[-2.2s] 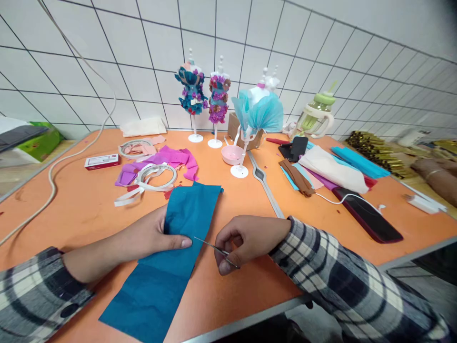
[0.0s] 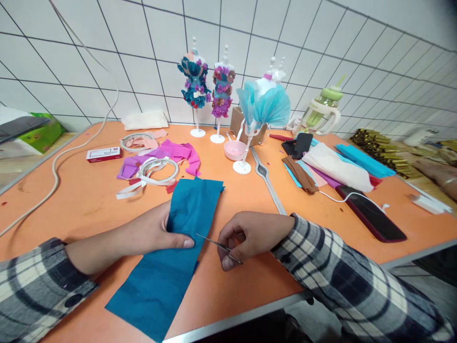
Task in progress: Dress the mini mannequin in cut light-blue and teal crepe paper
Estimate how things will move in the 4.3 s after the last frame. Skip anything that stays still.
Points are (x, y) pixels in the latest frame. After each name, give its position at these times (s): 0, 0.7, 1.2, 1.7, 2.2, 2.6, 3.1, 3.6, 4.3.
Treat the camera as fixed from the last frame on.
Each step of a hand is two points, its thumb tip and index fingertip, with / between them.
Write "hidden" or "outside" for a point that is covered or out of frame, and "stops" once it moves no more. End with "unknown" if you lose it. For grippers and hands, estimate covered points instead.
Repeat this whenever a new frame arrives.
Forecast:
teal crepe paper strip: (173, 255) (174, 256) (174, 256) (174, 258) (174, 258) (174, 257) (176, 243) (175, 237) (175, 241)
small metal scissors: (220, 246) (220, 247) (221, 247) (222, 248) (221, 248) (220, 249) (216, 220) (221, 220) (221, 225)
left hand: (196, 237)/(203, 211) (196, 242)/(205, 214) (196, 242)/(203, 214) (196, 244)/(205, 214) (197, 245)/(207, 216) (198, 245)/(207, 216) (201, 221)/(205, 199) (203, 215)/(205, 187) (202, 220)/(203, 186)
right hand: (223, 279)/(227, 267) (225, 281)/(228, 268) (223, 284)/(228, 268) (225, 284)/(231, 268) (222, 282)/(233, 264) (220, 282)/(231, 267) (217, 244)/(222, 237) (223, 243)/(224, 237) (224, 249)/(229, 241)

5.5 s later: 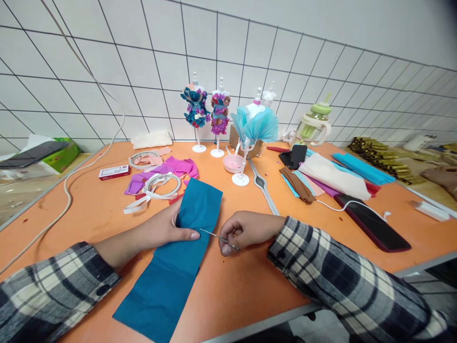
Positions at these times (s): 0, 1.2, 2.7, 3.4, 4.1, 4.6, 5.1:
left hand: (203, 234)/(206, 201) (201, 225)/(194, 178) stops
right hand: (219, 262)/(226, 256) (222, 253)/(225, 253) (221, 253)/(226, 253) (221, 254)/(228, 252) (221, 256)/(229, 252) (220, 252)/(227, 253) (220, 251)/(224, 254)

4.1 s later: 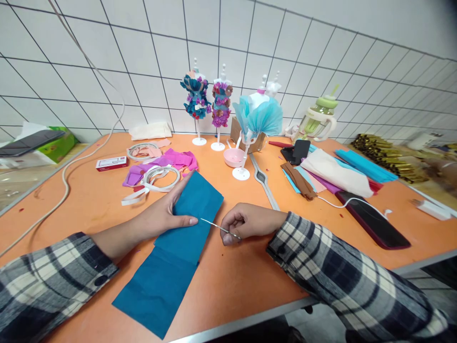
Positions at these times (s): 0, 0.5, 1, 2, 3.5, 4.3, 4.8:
teal crepe paper strip: (178, 247) (178, 247) (178, 247) (185, 229) (185, 232) stops
small metal scissors: (221, 228) (220, 226) (220, 228) (215, 215) (216, 227) stops
right hand: (220, 250)/(228, 245) (219, 245)/(225, 246) (218, 245)/(223, 247) (210, 237)/(220, 234) (213, 246)/(224, 245) (211, 252)/(224, 245) (211, 248)/(227, 242)

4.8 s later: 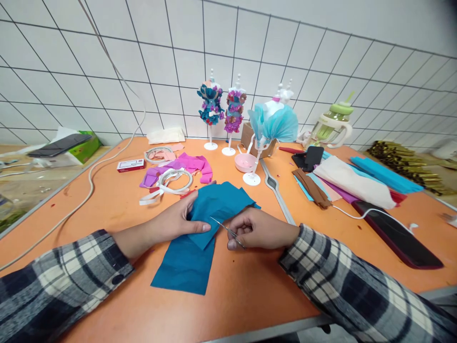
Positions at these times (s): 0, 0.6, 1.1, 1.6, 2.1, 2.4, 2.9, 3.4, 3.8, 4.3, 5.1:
left hand: (214, 227)/(219, 195) (216, 221)/(214, 211) (218, 222)/(214, 213) (217, 221)/(213, 214) (217, 225)/(214, 215) (216, 226)/(212, 216) (218, 216)/(206, 219) (216, 221)/(207, 215) (215, 225)/(208, 210) (215, 225)/(209, 208) (215, 214)/(210, 179)

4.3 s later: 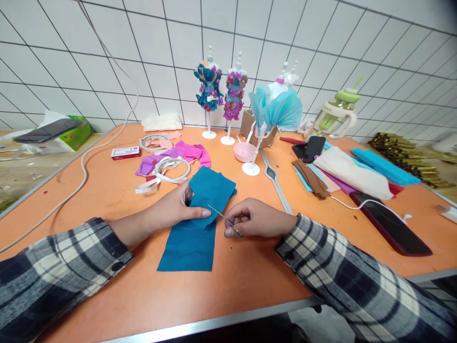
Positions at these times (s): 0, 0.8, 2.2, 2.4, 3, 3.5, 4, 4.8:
left hand: (212, 213)/(207, 197) (212, 202)/(207, 168) (213, 205)/(211, 202) (214, 206)/(212, 203) (213, 204)/(212, 206) (212, 205)/(214, 203) (212, 206)/(216, 201) (212, 208)/(215, 207)
right hand: (221, 238)/(235, 237) (223, 242)/(231, 238) (220, 237)/(228, 234) (221, 240)/(227, 238) (219, 242)/(225, 236) (221, 243)/(232, 236) (220, 244)/(229, 237) (218, 243)/(228, 237)

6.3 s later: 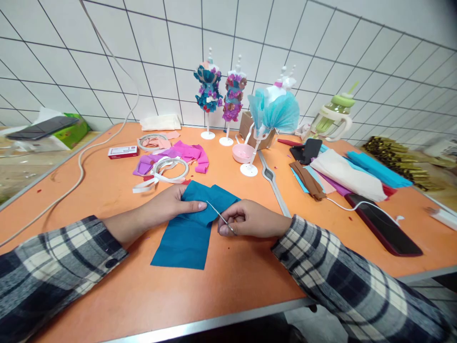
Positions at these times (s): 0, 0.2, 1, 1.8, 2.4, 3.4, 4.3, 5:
teal crepe paper strip: (193, 217) (194, 218) (194, 218) (194, 217) (190, 225) stops
small metal scissors: (221, 217) (221, 217) (220, 217) (232, 215) (228, 220) (222, 222) (220, 220) (221, 216)
left hand: (210, 208)/(212, 208) (210, 210)/(213, 209) (210, 211)/(211, 211) (208, 204)/(211, 193) (211, 212)/(212, 194) (209, 214)/(213, 199) (212, 212)/(213, 195) (210, 201)/(210, 194)
right hand: (217, 241)/(223, 237) (216, 241)/(222, 238) (216, 242)/(222, 238) (227, 227)/(229, 239) (223, 238)/(235, 242) (216, 241)/(223, 246) (211, 240)/(226, 243) (215, 230)/(226, 234)

